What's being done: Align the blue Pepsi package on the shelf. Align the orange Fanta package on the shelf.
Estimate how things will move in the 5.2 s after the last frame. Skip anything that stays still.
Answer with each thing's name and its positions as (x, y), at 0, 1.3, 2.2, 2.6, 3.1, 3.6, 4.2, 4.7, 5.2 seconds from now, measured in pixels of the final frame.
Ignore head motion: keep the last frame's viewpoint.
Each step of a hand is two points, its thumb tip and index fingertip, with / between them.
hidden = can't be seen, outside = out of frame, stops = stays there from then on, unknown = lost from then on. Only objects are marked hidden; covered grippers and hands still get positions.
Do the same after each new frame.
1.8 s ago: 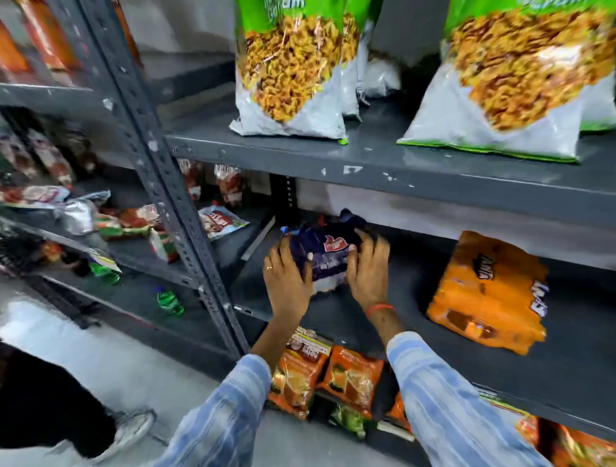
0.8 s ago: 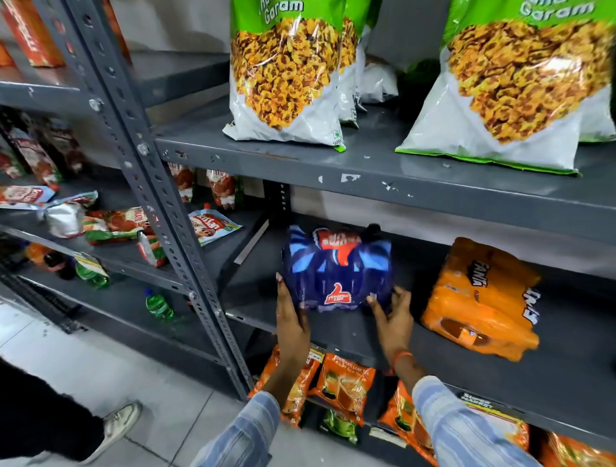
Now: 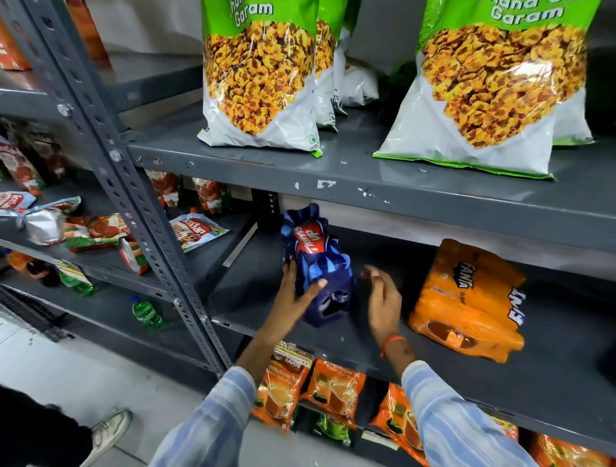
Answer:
blue Thums Up bottle multipack: (318, 265) (285, 279) (256, 280) stops
orange Fanta bottle multipack: (470, 299) (470, 299) (470, 298) (475, 298) (489, 299) (480, 298) (487, 310) (479, 306) (490, 336)
left hand: (324, 283)/(296, 256) (239, 278)/(230, 266) (419, 307)/(383, 277) (477, 305)/(425, 295) (500, 323)/(458, 330) (465, 314)/(421, 285) (485, 321)/(454, 290) (461, 325)/(417, 287) (456, 342)/(423, 311)
right hand: (375, 275)/(360, 275) (329, 285)/(334, 270) (452, 294)/(465, 280) (493, 319)/(493, 317) (526, 299)/(524, 296) (519, 300)/(528, 271) (527, 345)/(495, 347) (547, 287)/(525, 290) (585, 349)/(562, 356)

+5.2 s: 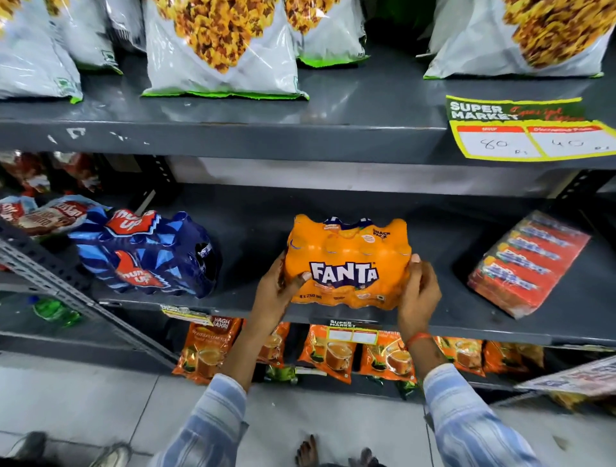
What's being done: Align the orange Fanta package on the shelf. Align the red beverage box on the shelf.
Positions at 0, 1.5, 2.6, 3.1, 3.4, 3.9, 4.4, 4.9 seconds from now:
orange Fanta bottle multipack: (347, 263) (392, 272) stops
red Maaza drink carton multipack: (528, 263) (486, 259) (520, 264) (539, 270) (527, 268) (550, 299) (546, 298) (519, 296)
left hand: (313, 274)/(297, 253) (535, 288)/(484, 279) outside/(567, 274) (566, 268)/(535, 248) (558, 297)/(523, 254) (557, 315)/(550, 266) (595, 337)/(528, 293) (523, 324)/(500, 299)
right hand: (418, 257)/(404, 267) (564, 253)/(571, 239) outside (595, 313)/(578, 301) outside outside outside outside

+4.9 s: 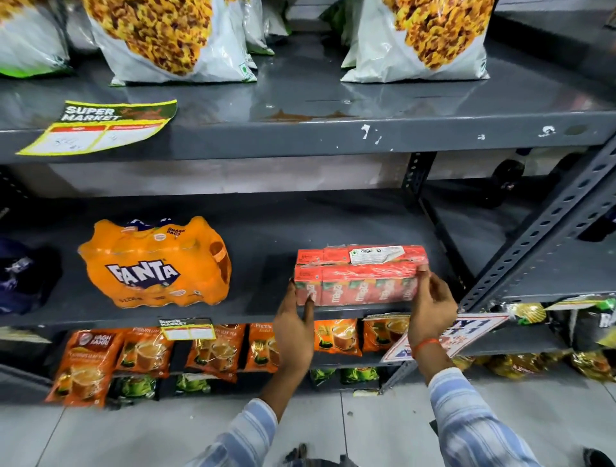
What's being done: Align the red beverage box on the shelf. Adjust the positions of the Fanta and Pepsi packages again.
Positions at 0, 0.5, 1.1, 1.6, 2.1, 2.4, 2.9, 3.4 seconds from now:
blue Thums Up bottle multipack: (17, 277) (17, 277) (17, 277) (17, 277) (17, 277) (17, 277) (20, 268) (59, 271)
orange Fanta bottle multipack: (157, 263) (157, 263) (148, 262) (167, 267) (191, 265) stops
left hand: (311, 299)/(298, 280) (294, 291)/(265, 269) (109, 260)/(80, 250) (111, 267)/(104, 252) (33, 261)/outside outside outside outside
right hand: (423, 268)/(418, 273) (402, 266)/(427, 260) (203, 253)/(213, 234) (201, 262)/(218, 241) (70, 240)/(95, 207) outside/(7, 229) outside outside/(34, 256)

